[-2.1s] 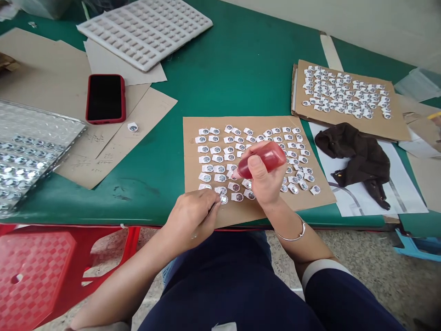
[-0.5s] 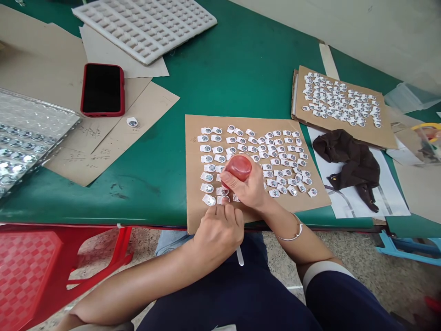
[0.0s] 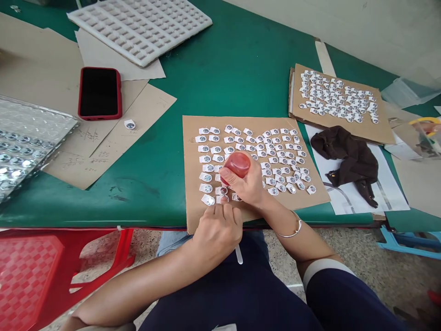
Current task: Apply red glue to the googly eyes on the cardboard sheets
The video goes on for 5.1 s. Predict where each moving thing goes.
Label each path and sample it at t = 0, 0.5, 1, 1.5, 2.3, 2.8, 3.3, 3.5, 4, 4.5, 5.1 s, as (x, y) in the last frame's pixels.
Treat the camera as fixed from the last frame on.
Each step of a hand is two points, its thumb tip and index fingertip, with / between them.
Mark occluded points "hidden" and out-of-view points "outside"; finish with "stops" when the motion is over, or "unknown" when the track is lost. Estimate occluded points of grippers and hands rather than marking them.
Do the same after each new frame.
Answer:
red glue squeeze bottle: (236, 168) (238, 166) (237, 167) (274, 192) (260, 192) (259, 193) (260, 194) (259, 193) stops
metal tweezers: (236, 241) (234, 240) (232, 239) (204, 200) (202, 205) (203, 205) (202, 205) (201, 206) (201, 204) (199, 198) (197, 196)
left hand: (228, 211)/(228, 218) (227, 208)/(228, 218) (225, 209)/(228, 217) (218, 195)/(219, 201) (220, 197)/(220, 203) (219, 198)/(220, 203) (218, 197)/(220, 201) (218, 197)/(221, 201) (218, 197)/(220, 201) (217, 195)/(218, 199) (218, 194)/(216, 198)
right hand: (218, 170)/(228, 167) (220, 170)/(230, 165) (217, 174)/(229, 165) (262, 193)/(278, 168) (243, 192)/(253, 181) stops

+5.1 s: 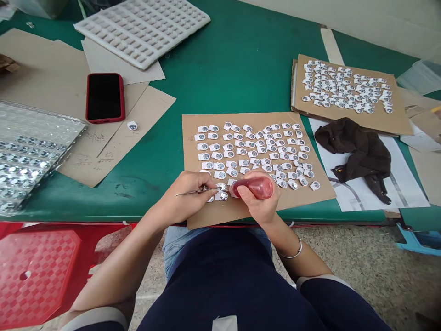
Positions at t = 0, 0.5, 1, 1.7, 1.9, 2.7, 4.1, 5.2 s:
red glue squeeze bottle: (254, 188) (252, 188) (299, 124) (255, 139) (245, 143) (230, 152) (233, 148) (289, 154)
metal tweezers: (194, 192) (195, 192) (186, 190) (200, 196) (208, 207) (226, 217) (225, 216) (204, 176)
left hand: (215, 190)/(214, 194) (214, 190)/(214, 194) (212, 183)/(211, 182) (213, 183)/(216, 185) (215, 189)/(217, 193) (222, 189)/(225, 196) (221, 189)/(223, 199) (214, 177)/(215, 181)
right hand: (239, 187)/(246, 179) (236, 189)/(243, 182) (312, 107)/(282, 115) (244, 129)/(247, 132) (230, 139)/(237, 139) (212, 155)/(223, 150) (214, 150)/(227, 146) (275, 152)/(280, 138)

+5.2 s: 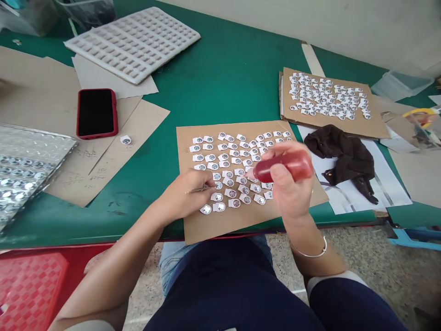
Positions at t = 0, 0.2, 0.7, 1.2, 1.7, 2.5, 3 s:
red glue squeeze bottle: (281, 167) (257, 185) (254, 189) (251, 188) stops
metal tweezers: (201, 188) (195, 183) (191, 184) stops
right hand: (269, 167)/(272, 152) (248, 186)/(256, 174) (239, 188)/(247, 179) (237, 187)/(245, 179) stops

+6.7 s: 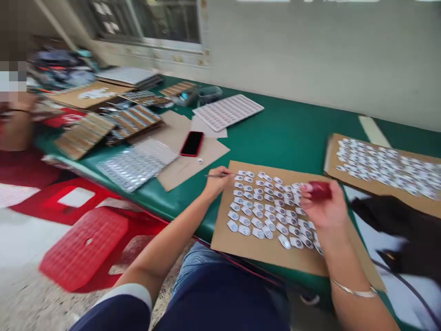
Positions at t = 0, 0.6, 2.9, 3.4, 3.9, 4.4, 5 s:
red glue squeeze bottle: (318, 191) (315, 187) hidden hidden (327, 187) (325, 188) (310, 177)
metal tweezers: (218, 175) (223, 176) (164, 166) (105, 137) (170, 137) (217, 183) (237, 198)
left hand: (238, 176)/(233, 177) (239, 178)/(236, 177) (166, 159)/(167, 158) (116, 136)/(115, 136) (181, 134)/(180, 133) (232, 182)/(229, 181) (251, 198)/(251, 198)

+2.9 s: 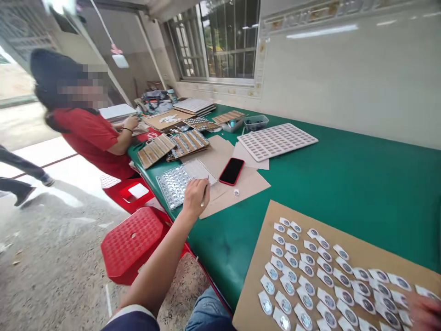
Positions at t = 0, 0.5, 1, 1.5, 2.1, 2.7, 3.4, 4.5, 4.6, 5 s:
red glue squeeze bottle: hidden hidden outside outside (440, 302) (379, 273) (367, 269) (329, 267) stops
metal tweezers: (205, 192) (168, 155) (216, 165) (254, 228) (279, 261) (277, 259) (281, 263) (289, 326) stops
left hand: (208, 185)/(209, 185) (175, 155)/(175, 155) (227, 163)/(225, 162) (274, 234)/(270, 229) (299, 270)/(300, 270) (293, 270)/(299, 268) (293, 272)/(299, 272) (300, 295)/(295, 302) stops

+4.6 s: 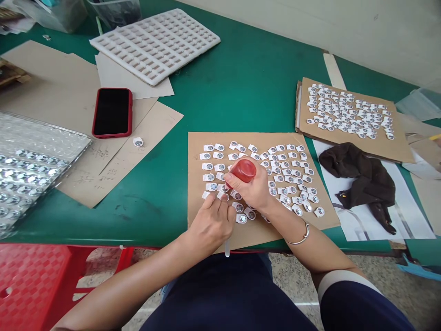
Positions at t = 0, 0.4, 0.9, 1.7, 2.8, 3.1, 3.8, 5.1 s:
red glue squeeze bottle: (242, 173) (241, 174) (240, 173) (242, 172) (245, 169) (247, 168) (264, 197) (258, 199)
metal tweezers: (226, 234) (226, 234) (226, 234) (227, 234) (225, 230) (212, 208) (202, 183) (204, 184)
left hand: (228, 207)/(228, 213) (228, 207)/(227, 214) (228, 207)/(228, 212) (227, 207)/(227, 213) (225, 207)/(226, 216) (219, 199)/(221, 204) (219, 189)/(218, 191) (218, 190)/(217, 192)
right hand: (223, 176)/(233, 172) (221, 178)/(231, 173) (221, 176)/(231, 174) (223, 174)/(232, 173) (227, 173)/(240, 172) (228, 172)/(241, 168) (252, 196)/(259, 186) (245, 196)/(253, 189)

